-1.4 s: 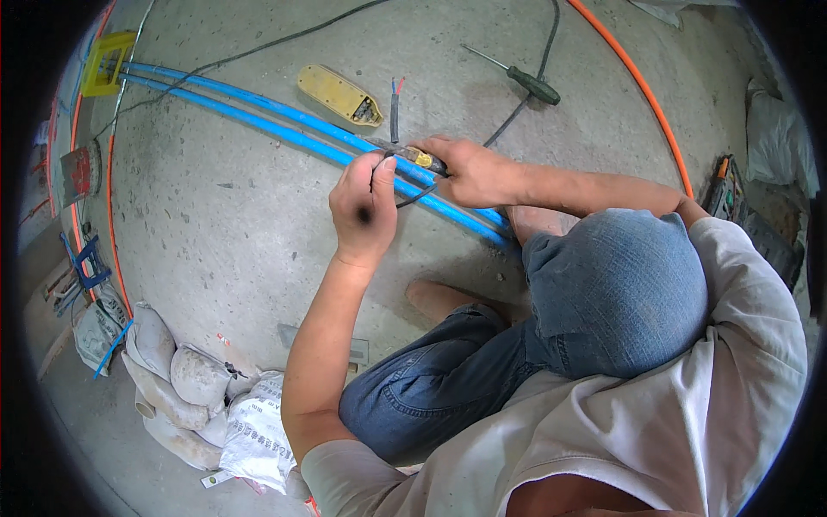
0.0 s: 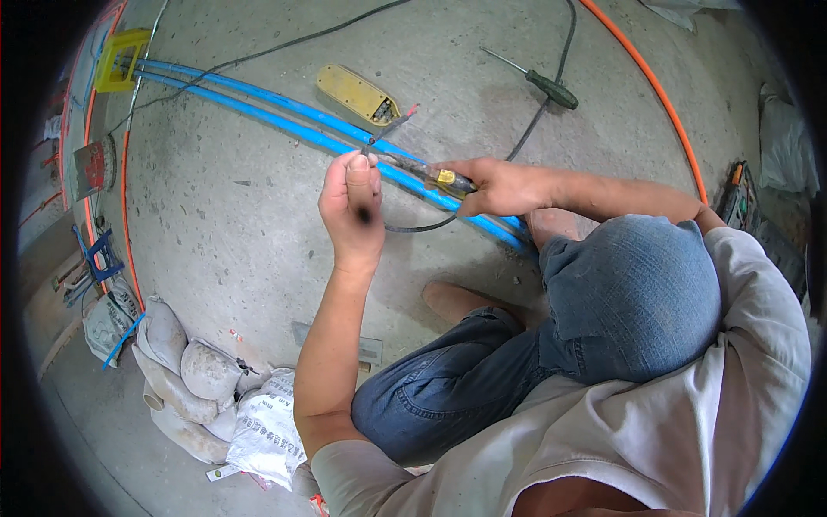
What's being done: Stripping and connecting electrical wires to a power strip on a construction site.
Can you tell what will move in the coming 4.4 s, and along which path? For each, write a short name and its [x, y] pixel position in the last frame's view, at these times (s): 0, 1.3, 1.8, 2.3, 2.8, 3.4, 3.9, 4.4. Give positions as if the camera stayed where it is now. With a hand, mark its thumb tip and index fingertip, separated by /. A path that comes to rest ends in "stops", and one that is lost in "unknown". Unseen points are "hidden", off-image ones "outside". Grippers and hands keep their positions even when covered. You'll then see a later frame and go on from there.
yellow-handled needle-nose pliers: [443, 177] [413, 168] [441, 180] [447, 179] [441, 160] [447, 165] [444, 178] [437, 173]
long black power cable: [420, 229] [441, 211] [423, 201] [417, 206] [434, 213] [420, 208] [415, 207] [427, 207]
short piece of black cable sheath: [386, 129] [428, 128] [408, 124] [393, 120] [411, 117] [404, 132] [413, 132] [422, 133]
short red wire: [411, 112] [450, 105] [425, 90] [405, 87] [415, 92] [398, 109] [416, 107] [435, 105]
left hand: [356, 159]/[371, 162] [399, 171]/[402, 157] [384, 169]/[387, 152] [379, 163]/[379, 150] [402, 161]/[399, 157] [403, 170]/[399, 165] [402, 182]/[399, 171] [405, 179]/[403, 168]
right hand: [467, 210]/[428, 175] [433, 194]/[413, 118] [461, 221]/[435, 197] [462, 217]/[428, 183] [456, 198]/[429, 160] [469, 202]/[441, 190] [477, 213]/[443, 209] [463, 211]/[429, 184]

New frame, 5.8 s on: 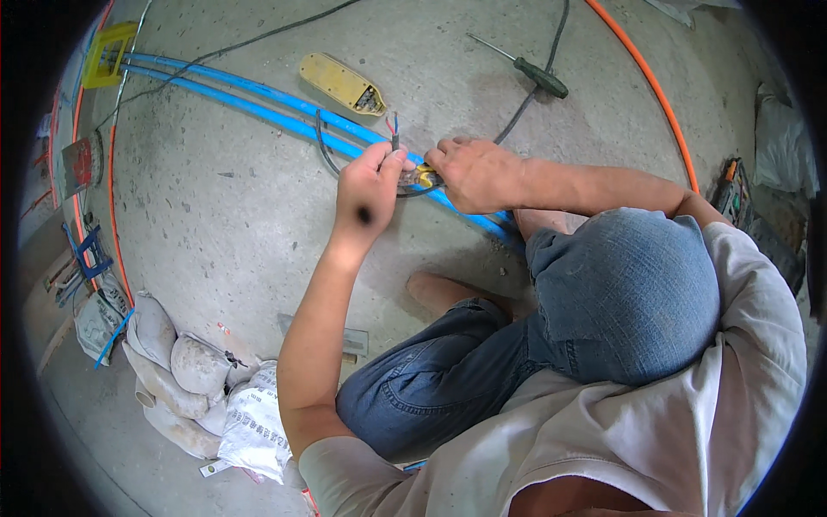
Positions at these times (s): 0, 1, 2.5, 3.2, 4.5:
yellow-handled needle-nose pliers: [424, 177] [451, 160] [490, 145] [476, 163] [453, 164]
short piece of black cable sheath: [395, 145] [377, 166] [368, 214] [336, 193] hidden
short red wire: [390, 127] [387, 157] [406, 158] [392, 157] [412, 98]
short blue wire: [395, 124] [382, 155] [342, 188] [327, 180] [390, 170]
left hand: [402, 153]/[404, 157] [386, 171]/[386, 168] [370, 174]/[382, 168] [362, 167]/[364, 159] [398, 179]/[411, 186]
right hand: [452, 185]/[439, 163] [469, 175]/[466, 161] [502, 156]/[489, 124] [493, 185]/[471, 162] [472, 178]/[457, 152]

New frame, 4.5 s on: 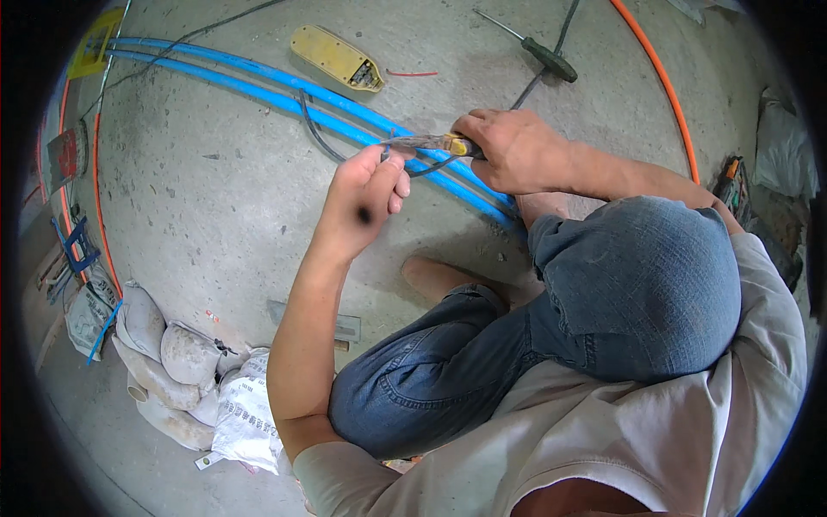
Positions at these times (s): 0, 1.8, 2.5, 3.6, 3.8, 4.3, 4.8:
yellow-handled needle-nose pliers: [456, 145] [496, 141] [505, 128] [502, 129] [499, 133] [485, 136] [490, 137]
short piece of black cable sheath: hidden [350, 177] [366, 168] [381, 175] [394, 90] stops
short blue wire: [388, 150] [421, 125] [430, 123] [427, 122] [434, 118] [416, 158] [403, 153]
left hand: [397, 160]/[411, 168] [389, 151]/[382, 140] [403, 161]/[365, 118] [418, 142]/[401, 107] [421, 144]/[412, 131] [424, 143]/[431, 149] [393, 135]/[407, 134]
right hand: [477, 160]/[460, 131] [506, 163]/[482, 146] [516, 150]/[493, 133] [512, 151]/[491, 132] [509, 150]/[488, 122] [504, 155]/[482, 126] [503, 163]/[480, 141]

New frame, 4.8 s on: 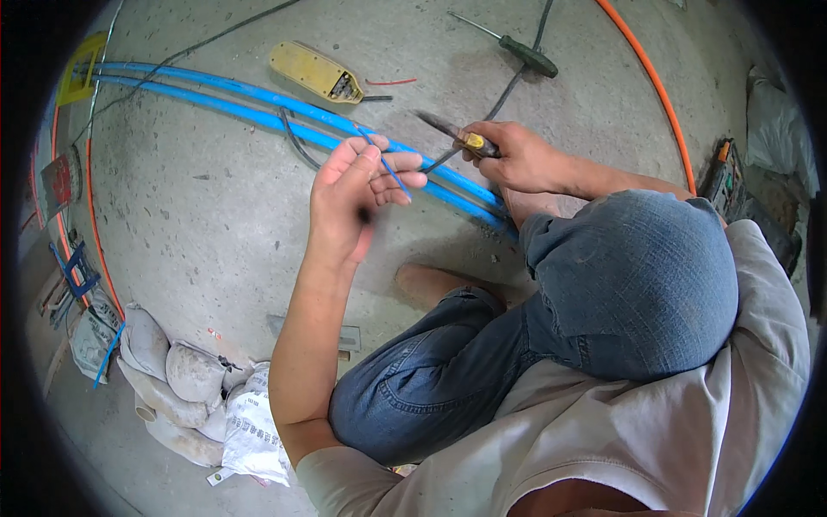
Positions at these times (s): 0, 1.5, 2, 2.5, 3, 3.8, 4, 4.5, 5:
yellow-handled needle-nose pliers: [473, 141] [440, 134] [457, 101] [468, 142] [434, 156] [439, 153] [468, 105] [458, 51] [458, 51]
long black power cable: [442, 160] [442, 160] [442, 160] [366, 177] [333, 186] [366, 290] [406, 259] [562, 229] [541, 241]
short blue wire: [385, 164] [382, 156] [421, 110] [437, 93] stops
left hand: [372, 148]/[387, 145] [365, 148]/[374, 141] [335, 142]/[329, 135] [301, 127]/[291, 123] [327, 161]/[329, 144] [350, 204]/[353, 178] [365, 186]/[371, 172] [363, 164]/[369, 160] [366, 150]/[371, 145]
right hand: [487, 166]/[464, 145] [439, 170]/[428, 165] [444, 129]/[444, 125] [467, 168]/[466, 164] [446, 196]/[432, 184] [443, 178]/[454, 174] [458, 130]/[469, 124] [425, 164]/[419, 151] [439, 168]/[432, 159]

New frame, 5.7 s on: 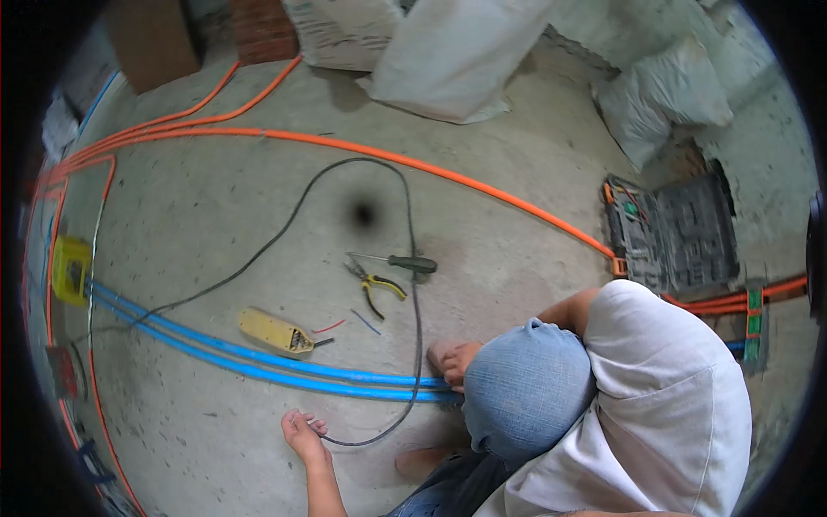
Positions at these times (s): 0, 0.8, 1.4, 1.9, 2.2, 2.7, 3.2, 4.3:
long black power cable: [401, 419] [344, 407] [405, 321] [602, 82] [625, 25] outside hidden [577, 169]
open white woven sack: [452, 58] [452, 58] [452, 58] [452, 58] [452, 58] [452, 58] [510, 22] [494, 2]
left hand: [298, 414]/[296, 408] [238, 429]/[243, 433] outside [759, 321]/[733, 350] [737, 142]/[731, 179] outside outside [643, 68]/[631, 73]
right hand: [439, 378]/[440, 369] [468, 394]/[463, 392] [526, 412]/[524, 404] [747, 294]/[730, 304] [747, 177]/[738, 190] outside [482, 8]/[480, 19] [495, 160]/[481, 162]

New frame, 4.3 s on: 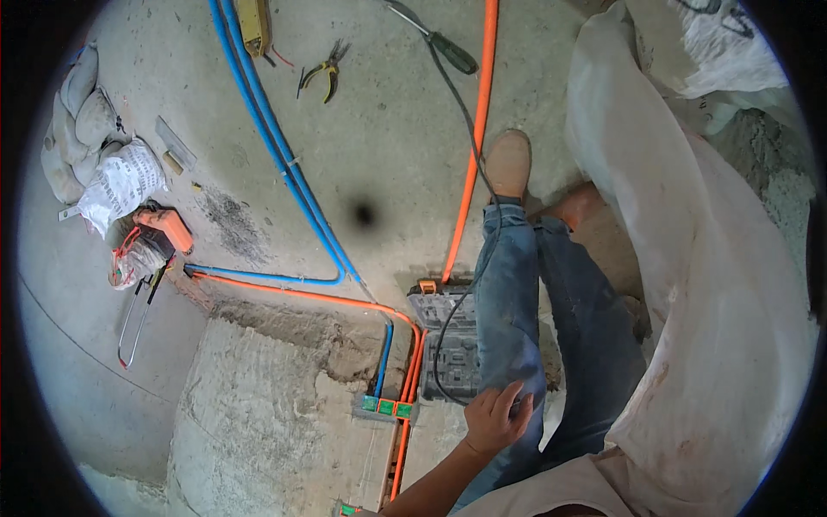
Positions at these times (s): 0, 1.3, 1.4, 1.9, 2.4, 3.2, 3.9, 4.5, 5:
long black power cable: [485, 265] [373, 230] [351, 246] [254, 223] [175, 266] [216, 187] [186, 185] [183, 196] [185, 199]
yellow utility knife: hidden [548, 460] [505, 452] [431, 444] [332, 418] [218, 116] [141, 139] [142, 154] [149, 148]
left hand: [527, 395]/[519, 380] [420, 431]/[419, 425] [392, 430]/[391, 423] [320, 425]/[322, 420] [202, 327]/[194, 316] [209, 109]/[211, 115] [128, 143]/[134, 121] [129, 158]/[134, 135] [144, 154]/[150, 130]
right hand: [524, 168]/[527, 150] [531, 454]/[532, 440] [502, 458]/[505, 447] [412, 480]/[414, 469] [317, 389]/[327, 387] [217, 116]/[223, 118] [148, 145]/[153, 142] [149, 158]/[157, 159] [148, 153]/[159, 155]

